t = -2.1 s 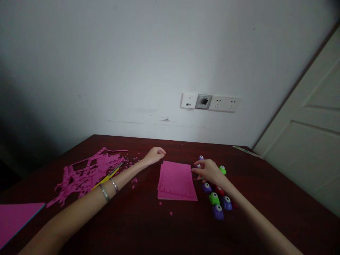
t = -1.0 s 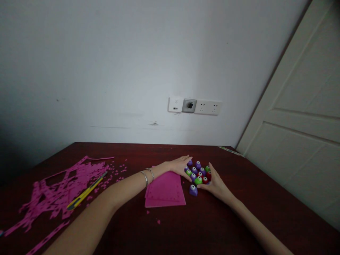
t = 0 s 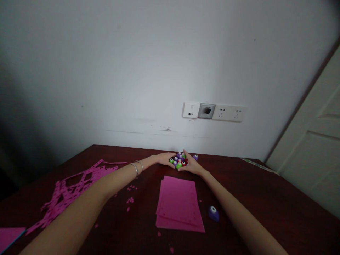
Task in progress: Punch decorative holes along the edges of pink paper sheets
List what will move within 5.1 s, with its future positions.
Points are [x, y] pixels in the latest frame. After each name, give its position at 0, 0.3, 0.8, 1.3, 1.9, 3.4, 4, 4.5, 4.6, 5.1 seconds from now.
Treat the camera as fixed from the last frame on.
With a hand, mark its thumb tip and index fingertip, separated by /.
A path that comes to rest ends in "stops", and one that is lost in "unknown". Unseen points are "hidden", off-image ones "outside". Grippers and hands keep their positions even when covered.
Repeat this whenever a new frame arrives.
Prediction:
purple craft punch: [214, 213] [214, 213] [214, 213] [211, 204] [196, 158] hidden [196, 162] stops
pink sheet with punched edges: [178, 200] [178, 200] [178, 200] [178, 200] [178, 200] [170, 173] [171, 180] [185, 172] [185, 178] [186, 172]
plain pink sheet: [180, 226] [180, 226] [180, 226] [180, 226] [180, 226] [169, 190] [171, 174] [157, 168] [157, 164] [160, 166]
left hand: [175, 169]/[178, 158] [170, 167]/[173, 157] [171, 155]/[173, 152] [174, 192]/[173, 180] [171, 196]/[168, 179] [163, 160]/[163, 157] [162, 172]/[164, 166] [153, 158]/[154, 162] [150, 154]/[151, 158] [154, 157]/[156, 160]
right hand: [179, 170]/[183, 150] [174, 168]/[178, 148] [195, 168]/[195, 164] [217, 209]/[214, 207] [192, 164]/[194, 161] [182, 169]/[179, 168] [179, 180]/[181, 176] [193, 166]/[193, 167] [196, 169]/[195, 171] [196, 165]/[195, 167]

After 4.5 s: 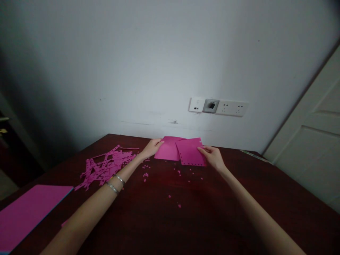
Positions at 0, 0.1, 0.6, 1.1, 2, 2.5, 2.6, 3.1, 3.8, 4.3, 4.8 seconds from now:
pink sheet with punched edges: [191, 152] [191, 156] [192, 152] [186, 157] [188, 158] [218, 146] [218, 146] [228, 149] [211, 158] [193, 176] [176, 175]
plain pink sheet: [169, 148] [169, 145] [171, 147] [179, 152] [186, 155] [218, 145] [217, 145] [227, 148] [211, 157] [193, 175] [176, 174]
left hand: [164, 143]/[165, 146] [161, 140]/[162, 143] [165, 142]/[166, 145] [174, 151]/[176, 148] [173, 156]/[174, 151] [232, 235]/[229, 205] [224, 219]/[221, 194] [168, 167]/[167, 158] outside/[205, 221] [153, 167]/[151, 158] [146, 155]/[149, 154]
right hand: [197, 148]/[196, 150] [199, 150]/[199, 153] [200, 148]/[198, 150] [193, 154]/[199, 151] [193, 160]/[193, 157] [220, 151]/[224, 149] [220, 152]/[224, 150] [231, 154]/[235, 152] [216, 161]/[218, 158] [198, 175]/[199, 172] [182, 173]/[183, 168]

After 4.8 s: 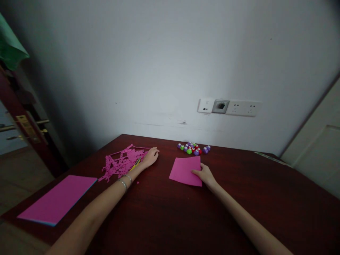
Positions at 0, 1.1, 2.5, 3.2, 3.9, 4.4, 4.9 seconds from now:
pink sheet with punched edges: [187, 171] [187, 170] [187, 172] [187, 172] [187, 172] [189, 171] [195, 190]
yellow utility knife: [135, 165] [135, 165] [133, 167] [197, 168] [211, 170] [213, 169] [227, 171]
left hand: [157, 153]/[160, 152] [167, 152]/[171, 153] [147, 156]/[146, 153] [198, 164]/[197, 165] [183, 168]/[183, 162] [183, 166]/[185, 160] [186, 176]/[188, 171]
right hand: [192, 171]/[193, 166] [200, 169]/[200, 162] [205, 166]/[204, 168] [196, 170]/[198, 164] [210, 173]/[210, 172] [213, 172]/[211, 172] [229, 171]/[224, 167]

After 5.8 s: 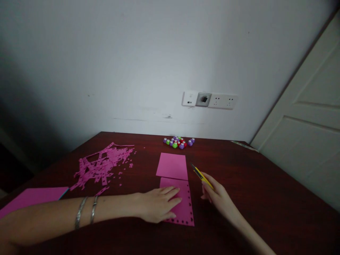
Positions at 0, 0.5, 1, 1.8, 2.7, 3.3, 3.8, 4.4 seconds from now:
yellow utility knife: [203, 177] [205, 189] [202, 193] [197, 189] [193, 188] [192, 188] [192, 191] [193, 195]
left hand: [176, 219]/[183, 199] [180, 216]/[183, 188] [183, 215]/[187, 190] [185, 217]/[189, 186] [182, 216]/[188, 186] [183, 215]/[189, 186] stops
right hand: [203, 181]/[199, 173] [207, 192]/[203, 185] [204, 197]/[198, 190] [202, 196]/[194, 190] [200, 202]/[193, 188] [198, 203]/[192, 190] [197, 207]/[192, 193] [200, 215]/[194, 200]

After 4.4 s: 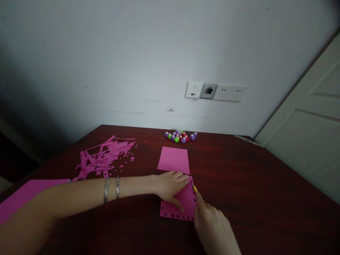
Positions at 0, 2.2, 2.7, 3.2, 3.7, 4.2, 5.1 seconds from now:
pink sheet with punched edges: [178, 198] [178, 198] [179, 197] [178, 204] [179, 206] [181, 202] [182, 199]
yellow utility knife: [195, 189] hidden hidden [203, 207] [205, 194] [201, 194] [200, 189]
left hand: [184, 208]/[193, 180] [185, 211]/[192, 180] [186, 209]/[190, 180] [177, 207]/[187, 188] [182, 216]/[185, 191] [186, 212]/[188, 185] [188, 210]/[192, 180]

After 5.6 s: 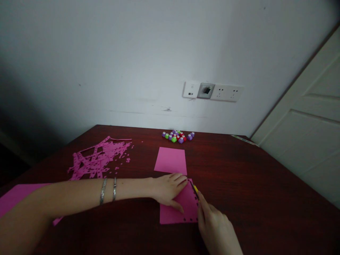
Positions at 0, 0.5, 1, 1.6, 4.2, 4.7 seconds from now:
yellow utility knife: [195, 189] [194, 189] [195, 193] [197, 199] hidden hidden
left hand: [184, 213]/[190, 182] [184, 211]/[190, 182] [185, 211]/[190, 183] [185, 212]/[191, 182] [187, 215]/[191, 182] [188, 206]/[180, 180]
right hand: [205, 210]/[196, 191] [202, 209]/[195, 192] [202, 214]/[196, 197] [205, 222]/[198, 205] unknown

